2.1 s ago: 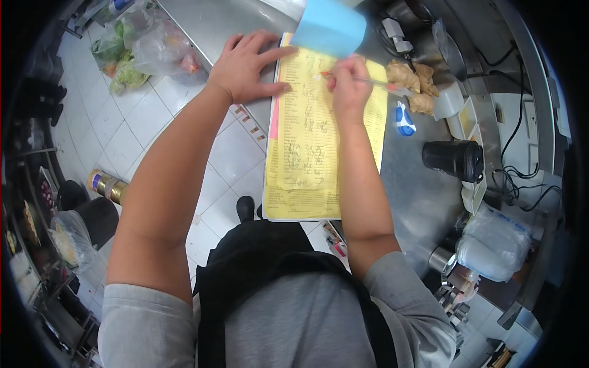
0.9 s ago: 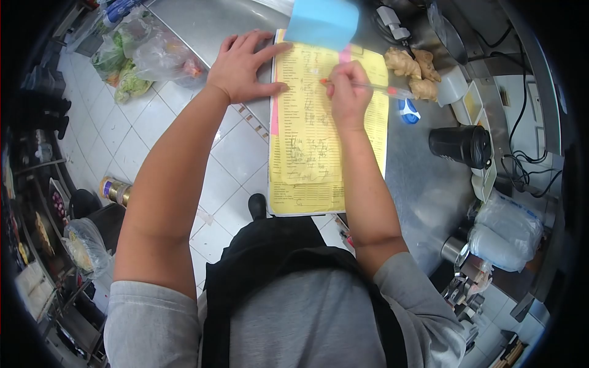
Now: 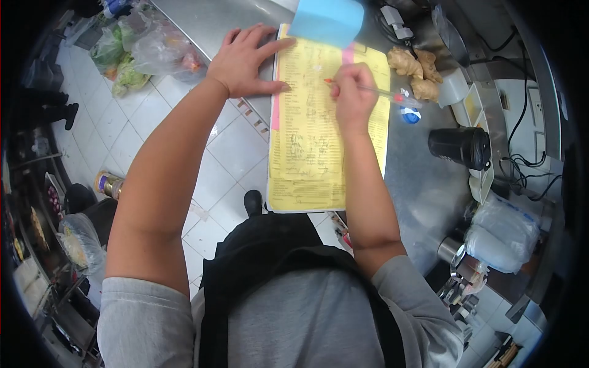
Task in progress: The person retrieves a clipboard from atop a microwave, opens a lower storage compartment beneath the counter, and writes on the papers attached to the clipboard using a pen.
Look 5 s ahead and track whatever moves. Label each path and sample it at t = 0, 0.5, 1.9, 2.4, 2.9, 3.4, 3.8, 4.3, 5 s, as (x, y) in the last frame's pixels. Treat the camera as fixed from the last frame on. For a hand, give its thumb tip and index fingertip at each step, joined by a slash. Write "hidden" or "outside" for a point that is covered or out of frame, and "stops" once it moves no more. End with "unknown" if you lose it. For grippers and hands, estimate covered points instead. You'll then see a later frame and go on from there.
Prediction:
clear pen with orange tip: (370, 90) (367, 91) (365, 92) (369, 100) (367, 96) (371, 100) (370, 103) (376, 100) (368, 102)
right hand: (340, 72)/(341, 79) (336, 75)/(336, 82) (335, 79)/(336, 86) (338, 83)/(339, 89) (336, 83)/(337, 88) (339, 85)/(340, 90) (338, 87)/(340, 90) (342, 86)/(344, 90) (337, 89)/(340, 95)

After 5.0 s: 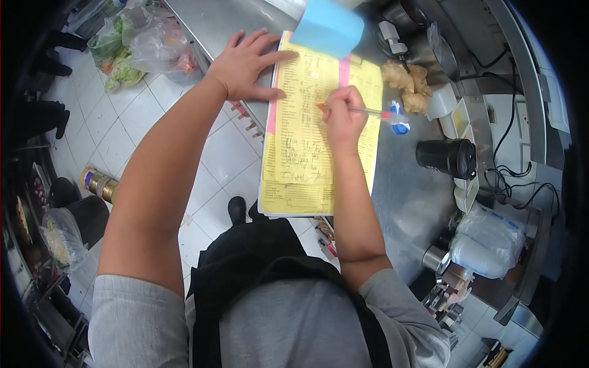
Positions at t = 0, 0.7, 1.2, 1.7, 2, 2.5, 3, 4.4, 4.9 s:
clear pen with orange tip: (363, 110) (374, 121) (360, 122) (363, 128) (359, 125) (377, 130) (373, 129) (359, 128) (381, 138)
right hand: (333, 97)/(336, 102) (342, 103)/(347, 106) (330, 105)/(330, 109) (331, 108)/(334, 113) (329, 108)/(329, 113) (355, 105)/(361, 107) (340, 104)/(348, 108) (330, 111)/(332, 118) (351, 119)/(357, 124)

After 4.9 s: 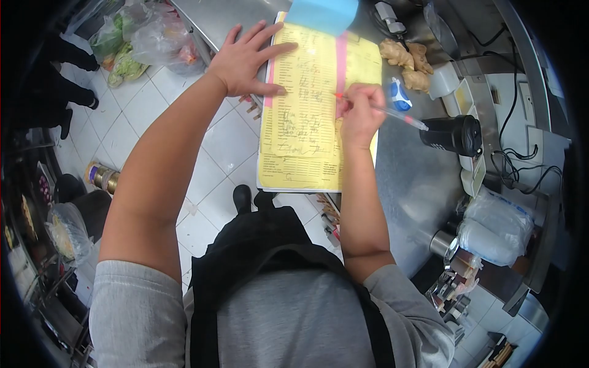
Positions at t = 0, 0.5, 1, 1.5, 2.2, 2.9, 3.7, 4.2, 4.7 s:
clear pen with orange tip: (380, 109) (369, 107) (382, 107) (365, 105) (358, 102) (370, 102) (358, 108) stops
right hand: (349, 90)/(355, 94) (339, 90)/(343, 95) (341, 82)/(345, 87) (332, 87)/(337, 92) (325, 87)/(328, 93) (337, 87)/(340, 92) (327, 89)/(329, 96) (329, 97)/(333, 102) (325, 94)/(329, 100)

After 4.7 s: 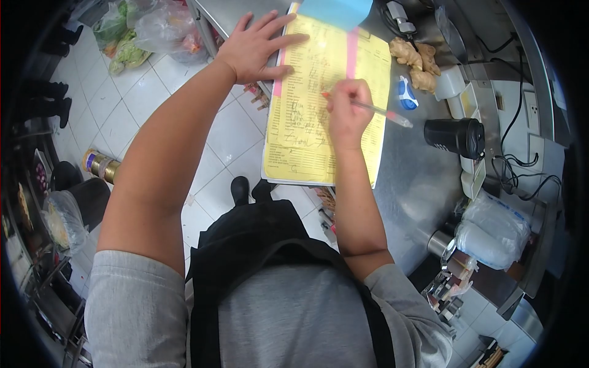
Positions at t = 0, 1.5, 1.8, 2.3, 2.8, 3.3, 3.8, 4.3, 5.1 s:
clear pen with orange tip: (369, 108) (345, 193) (361, 202) (336, 179) (335, 169) (346, 174) (358, 175) (358, 173) (365, 172)
clipboard with yellow forms and colored slips: (326, 95) (336, 86) stops
left hand: (284, 67)/(304, 36) (293, 59)/(299, 25) (293, 75)/(303, 27) (296, 40)/(274, 1) (296, 49)/(275, 6) unknown
right hand: (335, 87)/(339, 93) (329, 172)/(331, 164) (342, 175)/(349, 164) (316, 159)/(317, 143) (319, 167)/(321, 149) (328, 171)/(330, 157) (338, 169)/(343, 158) (338, 167)/(343, 157) (347, 169)/(347, 155)

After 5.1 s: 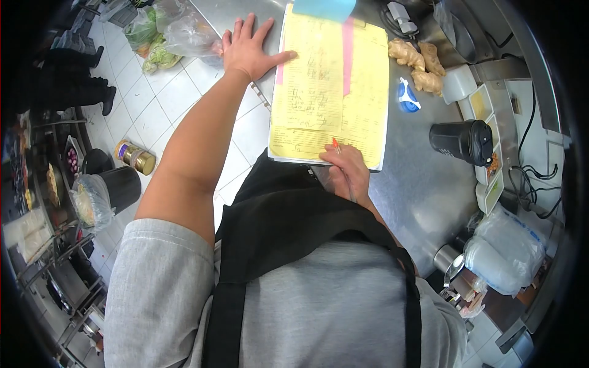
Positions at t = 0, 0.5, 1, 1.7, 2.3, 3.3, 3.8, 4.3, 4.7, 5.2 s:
clear pen with orange tip: (345, 171) (385, 153) (372, 122) (388, 125) (356, 124) (372, 125) (383, 130) (386, 131) (380, 129) (381, 126)
right hand: (326, 168)/(328, 155) (373, 124)/(366, 117) (346, 105)/(350, 104) (361, 106)/(364, 111) (325, 110)/(327, 113) (346, 110)/(347, 114) (357, 111)/(359, 115) (362, 108)/(367, 106) (352, 110)/(359, 106) (352, 109)/(358, 105)

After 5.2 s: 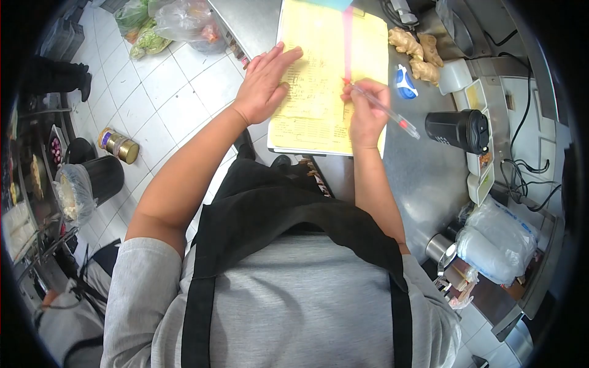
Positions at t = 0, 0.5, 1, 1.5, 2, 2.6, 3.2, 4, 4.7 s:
clear pen with orange tip: (382, 108) (382, 107) (381, 107) (380, 106) (389, 110) (386, 112) (388, 122) (375, 116) (363, 111)
left hand: (282, 86)/(299, 54) (289, 125)/(295, 72) (288, 121)/(292, 74) (279, 109)/(292, 69) (286, 61)/(291, 48) outside (292, 116)/(293, 95) (292, 114)/(320, 59) (310, 3)/outside
right hand: (353, 89)/(360, 85) (364, 83)/(363, 78) (360, 84)/(362, 78) (362, 84)/(361, 77) (379, 87)/(374, 79) (382, 86)/(376, 77) (383, 97)/(379, 89) (344, 76)/(364, 67) (350, 100)/(361, 91)

